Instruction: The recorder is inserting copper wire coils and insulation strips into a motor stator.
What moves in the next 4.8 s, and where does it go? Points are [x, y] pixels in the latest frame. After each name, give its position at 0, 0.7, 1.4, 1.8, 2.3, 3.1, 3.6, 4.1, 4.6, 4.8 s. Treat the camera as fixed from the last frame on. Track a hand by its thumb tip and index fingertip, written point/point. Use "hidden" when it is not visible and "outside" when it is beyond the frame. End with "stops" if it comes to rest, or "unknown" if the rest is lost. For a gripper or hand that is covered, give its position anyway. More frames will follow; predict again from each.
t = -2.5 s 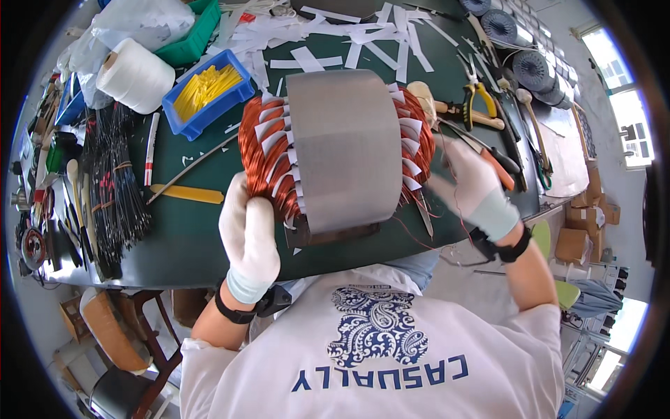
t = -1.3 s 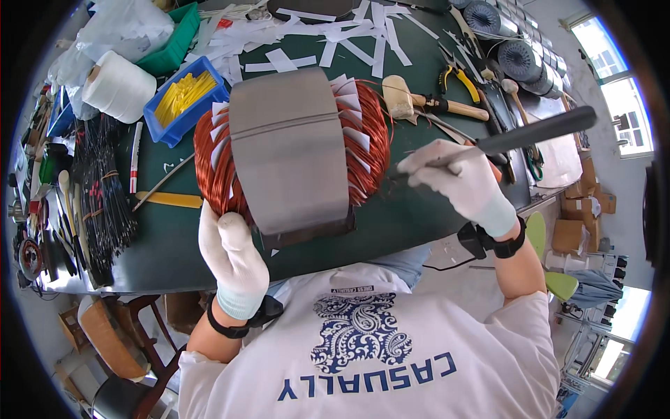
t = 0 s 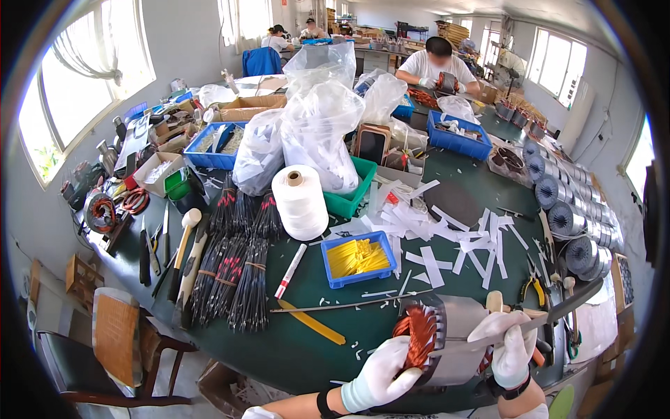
flat steel blade with black handle: [529, 325] [525, 329] [540, 219] [512, 290] [520, 305] [469, 381] [471, 349] [446, 316] [461, 329] [480, 330]
left hand: [418, 371]/[423, 356] [417, 371]/[422, 357] [417, 367]/[423, 355] [418, 369]/[410, 357] [414, 375]/[405, 363] [415, 358]/[413, 343] [419, 361]/[415, 350] [416, 359]/[411, 346] stops
right hand: [513, 328]/[489, 330] [514, 326]/[491, 329] [527, 206]/[497, 221] [504, 283]/[480, 296] [506, 300]/[483, 306] [467, 340]/[466, 320] [484, 315]/[469, 309] [449, 268]/[438, 280] [455, 306]/[452, 295] [463, 292]/[458, 289]

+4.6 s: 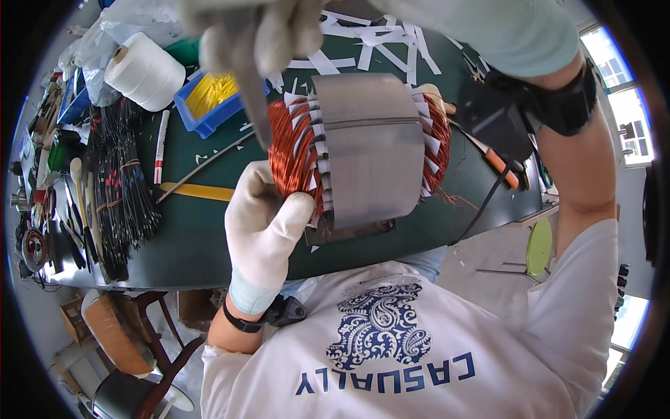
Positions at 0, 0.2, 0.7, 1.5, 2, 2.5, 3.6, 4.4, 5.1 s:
motor stator with copper windings: [364, 150] [363, 152] [363, 152] [358, 149] [342, 159] [332, 159] [359, 158] [351, 157] [341, 157]
flat steel blade with black handle: [241, 52] [315, 46] [324, 52] [536, 142] [579, 137] [567, 161] [551, 128] [556, 158] [505, 142]
left hand: [303, 197]/[291, 173] [304, 195]/[293, 171] [303, 194]/[292, 167] [299, 232]/[283, 185] [281, 209]/[281, 164] [272, 231]/[273, 186] [276, 226]/[281, 189] [285, 219]/[277, 209] [276, 239]/[244, 195]
right hand: [234, 24]/[265, 30] outside/[275, 17] [271, 8]/[288, 28] [510, 166]/[482, 156] [588, 134]/[569, 106] [542, 150]/[510, 139] [530, 121]/[521, 111] [552, 148]/[512, 122] [486, 153]/[458, 141]

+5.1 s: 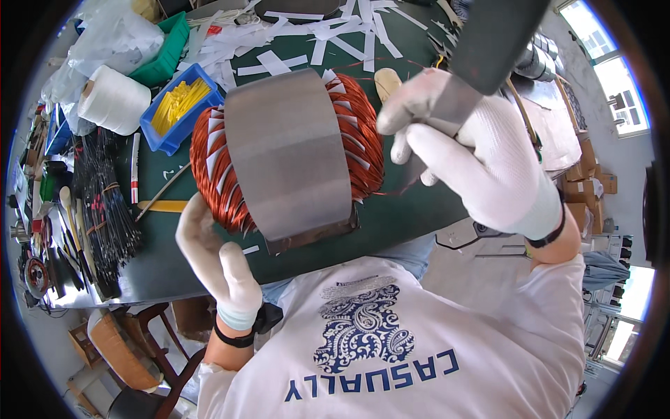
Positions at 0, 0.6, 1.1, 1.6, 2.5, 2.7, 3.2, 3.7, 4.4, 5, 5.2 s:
flat steel blade with black handle: [452, 110] [515, 62] [254, 2] [517, 103] [498, 129] [488, 130] [410, 41] stops
left hand: [227, 244]/[199, 204] [206, 219]/[215, 170] [208, 213]/[221, 173] [225, 221]/[230, 168] [228, 198]/[233, 171] [231, 199]/[231, 174] [215, 198]/[228, 172] [196, 205]/[215, 177] [162, 280]/[164, 262] [157, 283]/[158, 267] [144, 308]/[141, 295]
right hand: [430, 127]/[395, 119] [500, 42]/[438, 5] [319, 53]/[322, 59] [514, 84]/[477, 70] [517, 110]/[496, 101] [508, 109]/[486, 99] [438, 101]/[438, 78] [560, 82]/[556, 26] unknown

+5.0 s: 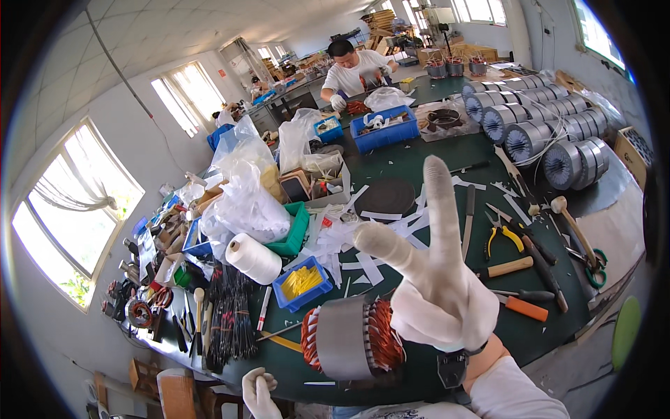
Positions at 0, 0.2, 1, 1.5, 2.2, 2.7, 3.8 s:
left hand: [258, 378]/[262, 371] [238, 388]/[240, 381] [271, 415]/[270, 412] outside/[313, 418] [330, 393]/[329, 391] [312, 408]/[310, 407] [373, 389]/[345, 351]
right hand: [498, 300]/[416, 163] [428, 326]/[382, 162] [470, 331]/[456, 300] [390, 413]/[378, 396] [367, 394]/[348, 394] [386, 390]/[373, 397] [375, 386]/[371, 364]

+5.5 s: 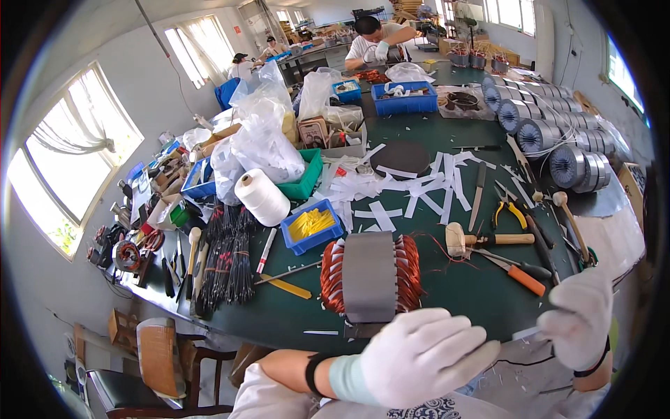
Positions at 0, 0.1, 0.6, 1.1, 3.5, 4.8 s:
white insulation paper strip: [526, 333] [534, 311] [435, 151] [394, 162] [411, 189] [430, 186]
left hand: [469, 358]/[496, 343] [370, 310]/[366, 285] [359, 233]/[371, 197] [383, 233]/[378, 223] [399, 250]/[388, 255] [279, 116]/[270, 118]
right hand: [532, 344]/[538, 324] [529, 324]/[540, 312] [454, 165]/[440, 173] [418, 171]/[407, 188] [422, 193]/[409, 219] [439, 191]/[426, 196]

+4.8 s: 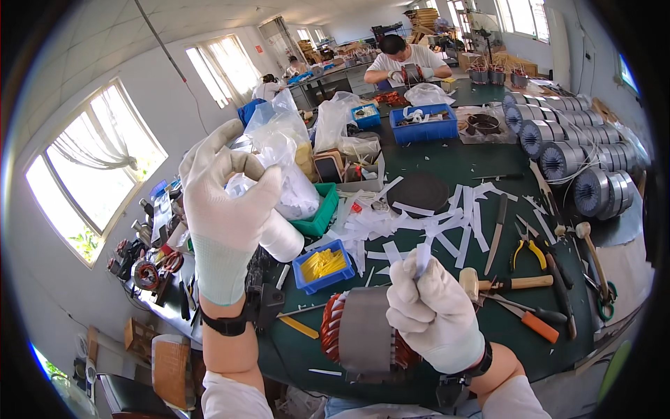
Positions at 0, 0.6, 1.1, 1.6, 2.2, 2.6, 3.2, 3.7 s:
white insulation paper strip: [422, 259] [424, 267] [476, 194] [421, 384] [534, 360] [400, 354] [396, 345] hidden
left hand: [264, 178]/[255, 179] [227, 142]/[236, 134] [317, 263]/[311, 252] [325, 346]/[321, 327] [340, 338]/[344, 313] [330, 332]/[329, 303] [316, 331]/[316, 310] [335, 344]/[313, 321]
right hand: [432, 264]/[415, 271] [434, 277]/[413, 272] [487, 199]/[463, 194] [426, 383]/[434, 377] [531, 354]/[535, 349] [408, 367]/[411, 366] [408, 351]/[416, 357] [407, 355]/[404, 351]

